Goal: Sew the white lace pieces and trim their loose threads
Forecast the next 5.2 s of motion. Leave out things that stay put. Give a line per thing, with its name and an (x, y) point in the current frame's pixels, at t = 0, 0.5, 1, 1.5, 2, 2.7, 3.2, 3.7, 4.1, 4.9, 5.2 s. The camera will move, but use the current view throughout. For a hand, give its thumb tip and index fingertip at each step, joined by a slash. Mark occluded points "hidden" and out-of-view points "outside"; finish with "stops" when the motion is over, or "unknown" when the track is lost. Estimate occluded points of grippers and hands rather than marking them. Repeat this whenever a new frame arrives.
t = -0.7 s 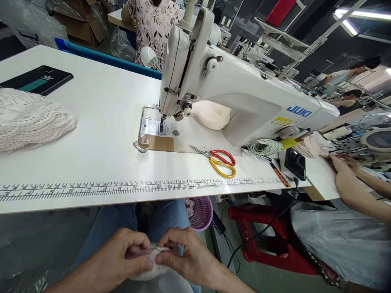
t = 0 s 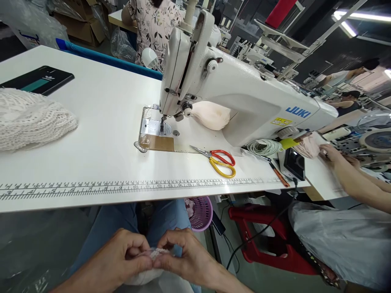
white lace piece with sheer mesh: (148, 269) (148, 268) (147, 269) (146, 268) (147, 268) (145, 269) (143, 269) (144, 279) (149, 281) (162, 267) (165, 264)
left hand: (155, 260)/(141, 269) (143, 275)/(145, 273) (141, 276)/(143, 278) (141, 271)/(142, 274) (137, 268)/(140, 276) (136, 271)/(139, 275) (143, 278)/(140, 279) (153, 271)/(141, 271) (157, 267)/(149, 262) (164, 272)/(147, 271) (170, 256)/(151, 257)
right hand: (151, 265)/(155, 258) (154, 263)/(156, 259) (147, 277)/(152, 264) (150, 276)/(156, 260) (152, 272)/(150, 255) (147, 276)/(149, 262) (142, 274)/(147, 266) (148, 268)/(152, 267) (157, 260)/(156, 263) (167, 273)/(167, 271) (222, 163)/(217, 158)

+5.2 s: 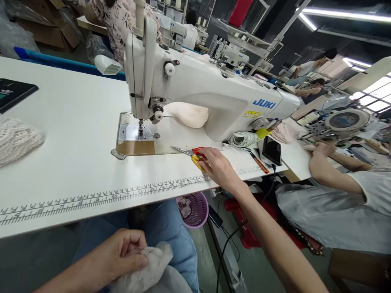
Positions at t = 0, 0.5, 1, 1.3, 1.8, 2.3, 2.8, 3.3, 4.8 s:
white lace piece with sheer mesh: (148, 269) (142, 277) (138, 289) (139, 285) (139, 283) (140, 280) stops
scissors with red and yellow handles: (197, 157) (192, 178) (187, 262) (182, 267) (180, 265) (182, 262) (181, 264) (183, 253) (181, 268)
left hand: (151, 259)/(135, 264) (146, 266)/(152, 260) (141, 284)/(150, 279) (146, 275)/(152, 275) (148, 271)/(150, 283) (148, 273)/(152, 272) (146, 274)/(151, 281) (142, 276)/(154, 268) (148, 263)/(136, 284)
right hand: (201, 160)/(196, 156) (193, 180)/(195, 177) (190, 292)/(184, 250) (189, 284)/(181, 256) (185, 288)/(184, 259) (188, 281)/(183, 257) (184, 284)/(183, 259) (183, 267)/(185, 255) (183, 291)/(185, 266)

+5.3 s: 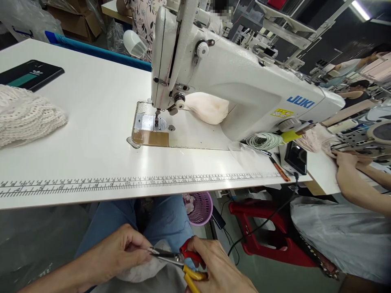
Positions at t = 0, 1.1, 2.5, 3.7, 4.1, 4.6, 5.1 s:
white lace piece with sheer mesh: (148, 266) (148, 267) (145, 273) (149, 265) (153, 263) (155, 255) (152, 257)
scissors with red and yellow handles: (185, 264) (185, 258) (222, 164) (224, 160) stops
left hand: (158, 253)/(142, 271) (161, 255)/(133, 262) (156, 261)/(159, 262) (152, 260)/(143, 264) (146, 272)/(148, 268) (143, 268)/(137, 274) (136, 270)/(140, 271)
right hand: (191, 287)/(189, 262) (190, 270)/(185, 252) (224, 163)/(226, 161) (151, 257)/(155, 254) (162, 251)/(165, 247) (170, 240)/(173, 239) (170, 237)/(175, 239)

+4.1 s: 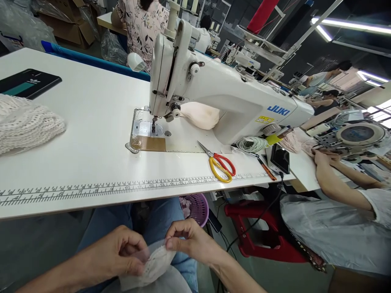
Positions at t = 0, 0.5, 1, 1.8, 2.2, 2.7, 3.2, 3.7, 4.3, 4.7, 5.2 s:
white lace piece with sheer mesh: (154, 264) (156, 257) (152, 260) (151, 263) (153, 263) (148, 267) (146, 268) (148, 269) (146, 263) (144, 269) (143, 271)
left hand: (148, 273)/(148, 270) (144, 270)/(138, 278) (137, 273)/(141, 274) (137, 272)/(141, 272) (150, 268)/(149, 273) (140, 278)/(140, 284) (144, 269)/(139, 278) (143, 273)/(139, 285) (136, 280)/(136, 279) (133, 279)/(136, 280) (129, 281)/(138, 284)
right hand: (163, 251)/(165, 248) (170, 241)/(173, 241) (170, 238)/(174, 240) (165, 248)/(168, 247) (157, 255)/(162, 255) (154, 276)/(160, 264) (145, 279)/(154, 266) (151, 279)/(154, 267) (150, 275)/(158, 264) (149, 278)/(156, 265) (149, 281)/(154, 272)

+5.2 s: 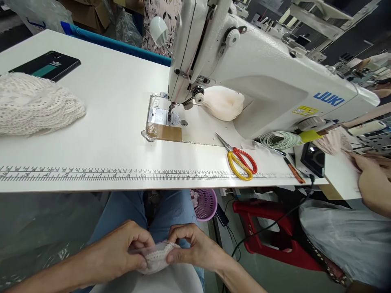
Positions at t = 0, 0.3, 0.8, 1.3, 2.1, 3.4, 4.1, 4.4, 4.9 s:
white lace piece with sheer mesh: (156, 256) (157, 256) (157, 255) (161, 254) (159, 256) (160, 255) (159, 253) (161, 248) (164, 245)
left hand: (144, 263)/(152, 267) (145, 268)/(151, 266) (144, 266)/(154, 265) (148, 277)/(145, 267) (152, 266)/(141, 278) (147, 270)/(152, 268) (143, 267)/(150, 264) (144, 267)/(155, 259) (143, 257)/(152, 264)
right hand: (163, 268)/(167, 258) (162, 265)/(166, 258) (164, 256)/(167, 251) (169, 249)/(171, 245) (163, 268)/(164, 256) (166, 264)/(168, 254) (169, 248)/(170, 244) (173, 238)/(172, 235) (180, 232)/(179, 230)

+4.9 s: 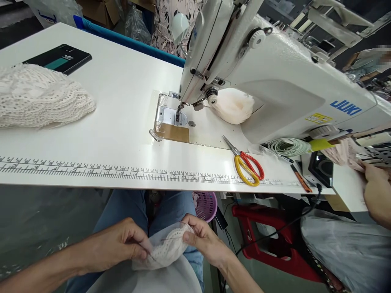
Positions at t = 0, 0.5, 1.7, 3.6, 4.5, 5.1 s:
white lace piece with sheer mesh: (167, 247) (170, 249) (164, 254) (266, 227) (237, 251) (236, 219)
left hand: (146, 258)/(156, 266) (153, 262)/(158, 269) (150, 263)/(152, 267) (275, 223)/(248, 215) (254, 244)/(222, 235) (247, 215)/(230, 219)
right hand: (185, 235)/(182, 233) (187, 240)/(183, 237) (177, 258)/(173, 248) (270, 214)/(257, 193) (253, 253)/(248, 263) (245, 227)/(241, 229)

